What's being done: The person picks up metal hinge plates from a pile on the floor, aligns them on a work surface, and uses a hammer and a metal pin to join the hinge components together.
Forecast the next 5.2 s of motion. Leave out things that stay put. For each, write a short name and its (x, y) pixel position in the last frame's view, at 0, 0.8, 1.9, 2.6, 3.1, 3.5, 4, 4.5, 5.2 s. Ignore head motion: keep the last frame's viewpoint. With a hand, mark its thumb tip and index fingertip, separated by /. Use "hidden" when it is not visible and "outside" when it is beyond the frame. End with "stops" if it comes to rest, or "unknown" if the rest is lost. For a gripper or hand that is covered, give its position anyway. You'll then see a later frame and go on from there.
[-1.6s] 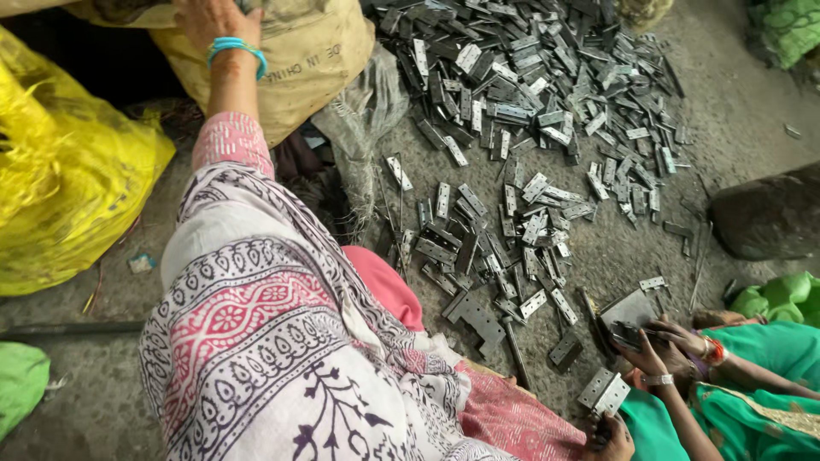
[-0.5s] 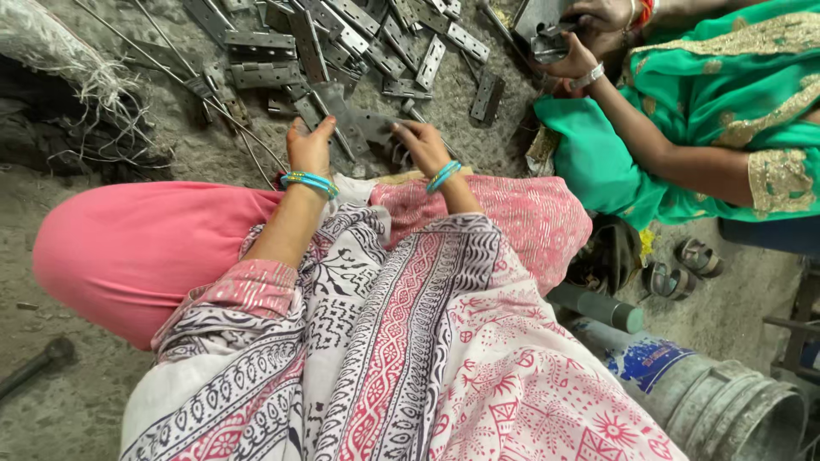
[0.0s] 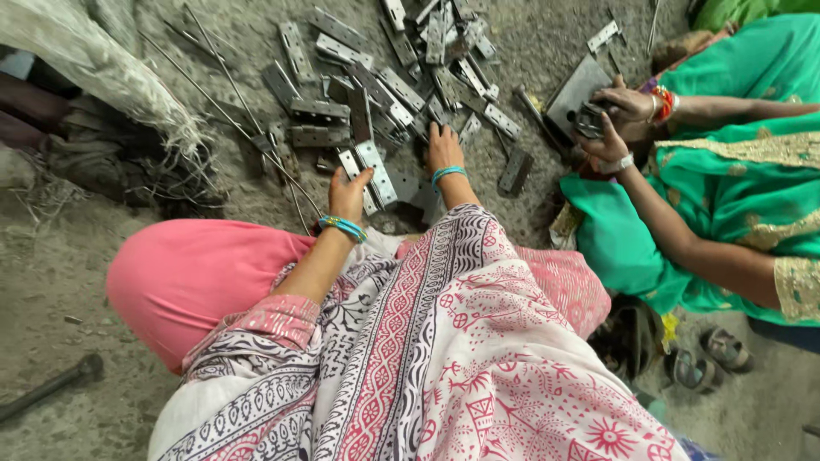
stack of steel hinges: (368, 177) (371, 165) (366, 162) (338, 154) (345, 151) (346, 154) (346, 155) (353, 157) (371, 165)
steel hinge: hidden hidden hidden (369, 122) (392, 210) (386, 216) (405, 196) (410, 175) (400, 178)
left hand: (369, 169)/(361, 160) (376, 163)/(370, 158) (371, 154)/(366, 151) (338, 154)/(324, 150) (347, 153)/(332, 142) (348, 156)/(330, 145) (350, 156)/(331, 145) (355, 157)/(332, 149) (385, 169)/(371, 160)
right hand: (426, 150)/(433, 124) (412, 211)/(415, 210) (377, 221)/(373, 197) (372, 144)/(387, 128) (406, 214)/(418, 195) (399, 236)/(404, 215) (411, 217)/(417, 201) (422, 195)/(412, 200) (404, 211)/(400, 210)

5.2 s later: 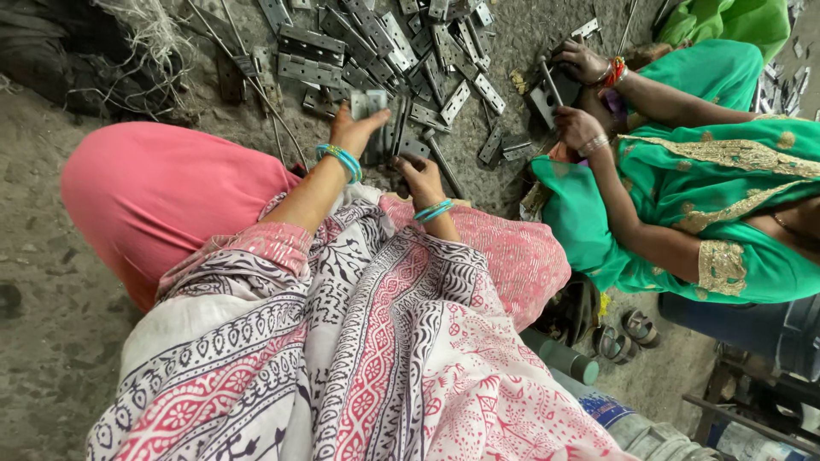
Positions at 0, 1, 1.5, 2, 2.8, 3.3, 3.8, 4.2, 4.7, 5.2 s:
stack of steel hinges: (368, 108) (387, 130) (371, 116) (357, 128) (348, 131) (344, 132) (343, 133) (347, 124) (368, 139) (372, 138)
steel hinge: hidden hidden hidden hidden hidden (433, 94) (446, 136) (424, 130) (399, 135) (403, 151)
left hand: (383, 114)/(367, 102) (379, 124)/(370, 108) (349, 85)/(368, 91) (360, 117)/(346, 109) (354, 125)/(345, 110) (352, 122)/(342, 108) (352, 122)/(343, 109) (354, 114)/(347, 103) (375, 114)/(373, 109) (383, 139)/(381, 121)
right hand: (397, 161)/(392, 160) (416, 161)/(411, 151) (421, 141)/(431, 127) (433, 144)/(439, 128) (422, 142)/(430, 132) (424, 131)/(419, 105) (435, 151)/(450, 149) (418, 144)/(415, 143) (394, 157)/(403, 141) (403, 166)/(407, 148)

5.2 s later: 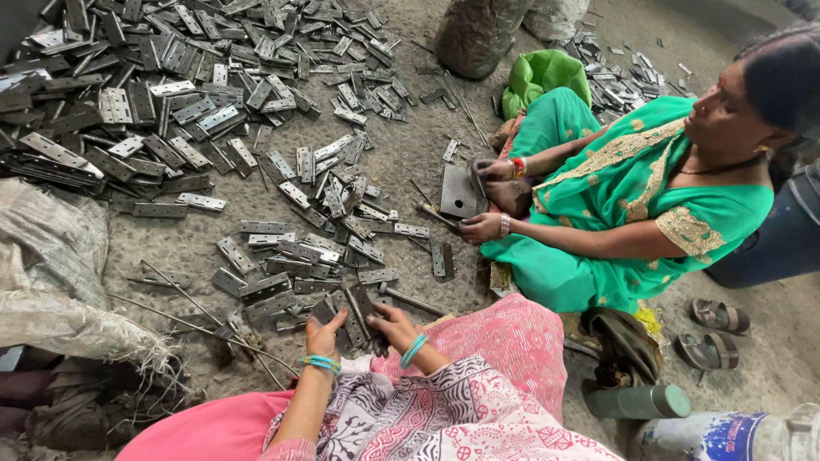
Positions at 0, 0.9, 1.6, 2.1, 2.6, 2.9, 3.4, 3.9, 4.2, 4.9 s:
stack of steel hinges: (336, 316) (326, 319) (325, 313) (336, 304) (325, 321) (316, 311) (322, 305) (333, 304) stops
steel bolt-shaped hammer: (413, 301) (413, 301) (397, 303) (391, 295) (408, 304) (426, 287) (435, 292) (430, 296) (443, 279) (413, 292)
left hand: (344, 311)/(335, 300) (298, 304)/(318, 298) (333, 314)/(320, 308) (347, 315)/(334, 294) (337, 327)/(324, 308) (330, 321)/(312, 301) (335, 314)/(320, 301) (344, 311)/(333, 290) (347, 311)/(334, 291) (344, 317)/(333, 296)
right hand: (369, 319)/(365, 304) (344, 362)/(331, 319) (414, 317)/(410, 293) (409, 310)/(417, 293) (422, 318)/(420, 330) (429, 307)/(429, 316) (429, 312)/(431, 321) (423, 313)/(426, 323) (436, 313)/(435, 320) (414, 310)/(419, 323)

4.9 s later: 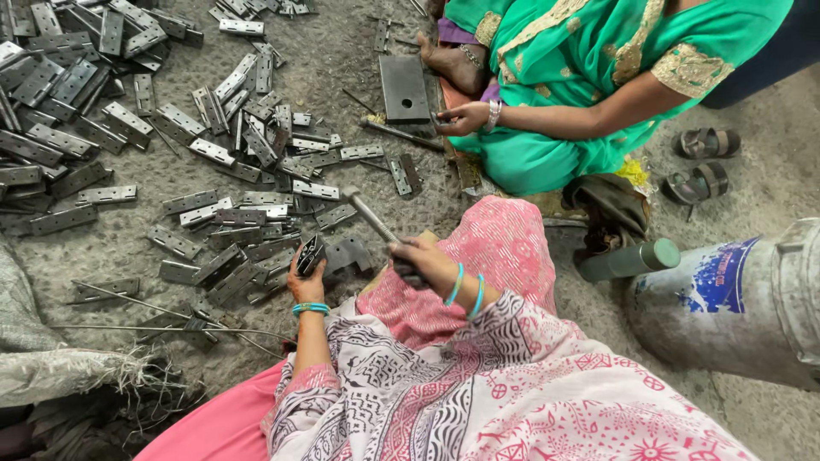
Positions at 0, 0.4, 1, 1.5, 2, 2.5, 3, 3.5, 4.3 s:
stack of steel hinges: (310, 255) (306, 251) (306, 249) (312, 249) (312, 246) (313, 243) (286, 236) (328, 238) (780, 239)
steel bolt-shaped hammer: (381, 227) (417, 207) (397, 207) (354, 189) (308, 208) (328, 227) (361, 205) (384, 225) (384, 225)
left hand: (325, 261)/(305, 243) (322, 256)/(301, 240) (322, 254)/(302, 237) (327, 251)/(304, 238) (327, 249)/(307, 232) (326, 248)/(308, 234) (300, 232)/(280, 222) (332, 240)/(321, 224) (396, 260)/(404, 244)
right hand: (389, 244)/(398, 255) (415, 217)/(419, 229) (399, 225)/(403, 236) (360, 238)/(359, 231) (332, 242)/(335, 242) (348, 252)/(355, 247) (385, 206)/(381, 193) (353, 241)/(350, 215) (776, 269)/(773, 256)

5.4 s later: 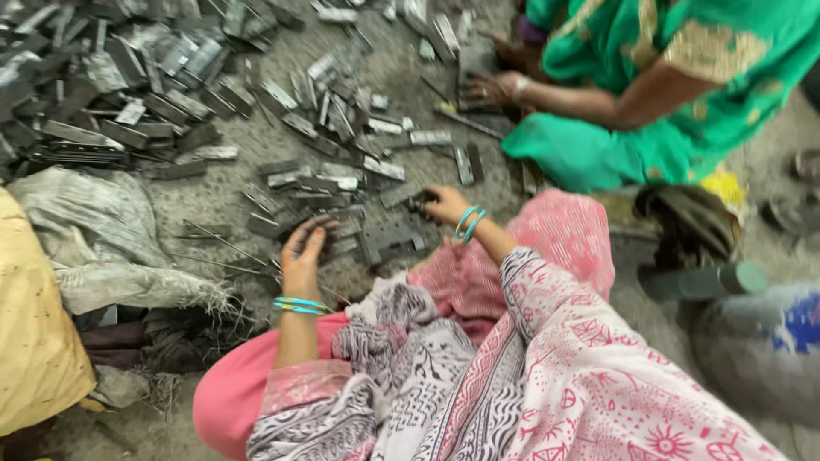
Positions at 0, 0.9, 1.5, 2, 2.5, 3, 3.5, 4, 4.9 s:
small stack of steel hinges: hidden (354, 232) (342, 219) (348, 220) (352, 218) (331, 214) (336, 222) (334, 216) (332, 222)
dark steel hinge: hidden hidden hidden hidden hidden hidden (340, 170) (368, 213) (374, 225)
left hand: (320, 228)/(326, 216) (362, 229)/(365, 220) (351, 219)/(349, 212) (363, 219)/(347, 206) (346, 219)/(351, 215) (327, 216)/(322, 215) stops
right hand: (424, 206)/(421, 198) (399, 194)/(398, 180) (364, 242)/(360, 222) (373, 241)/(376, 251) (375, 222)/(372, 229) (360, 180)/(360, 170) (351, 185)/(353, 170) (383, 236)/(382, 215) (383, 243)/(384, 233)

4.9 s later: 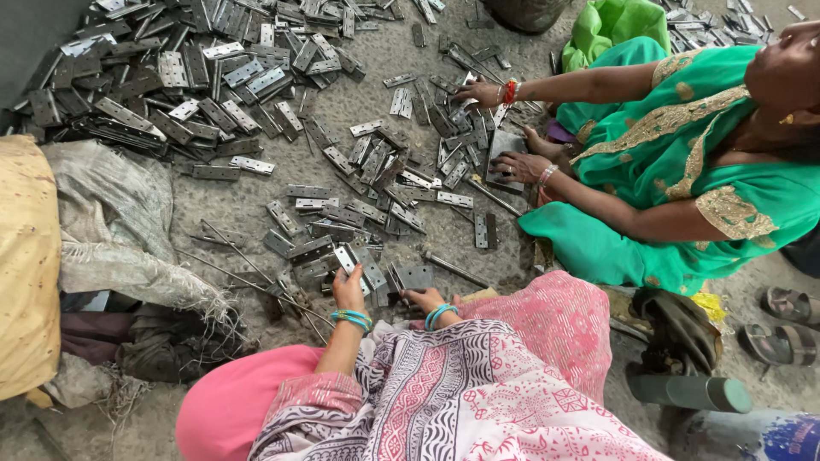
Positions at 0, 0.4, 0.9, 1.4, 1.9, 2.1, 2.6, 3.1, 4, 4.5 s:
dark steel hinge: (397, 280) (381, 265) (387, 268) (396, 266) (394, 270) (414, 234) hidden hidden hidden hidden
left hand: (358, 266)/(356, 262) (373, 266)/(367, 261) (374, 267)/(369, 259) (378, 268)/(374, 260) (373, 270)/(367, 262) (360, 264)/(364, 262) (361, 271)/(354, 268) (360, 273)/(353, 269) (365, 267)/(359, 262) (365, 267)/(358, 262)
right hand: (403, 299)/(404, 290) (394, 286)/(400, 268) (399, 283)/(398, 275) (413, 278)/(406, 275) (416, 267)/(413, 264) (434, 253)/(433, 244) (399, 267)/(396, 254) (402, 232)/(404, 219) (392, 297)/(409, 282) (391, 295)/(406, 279)

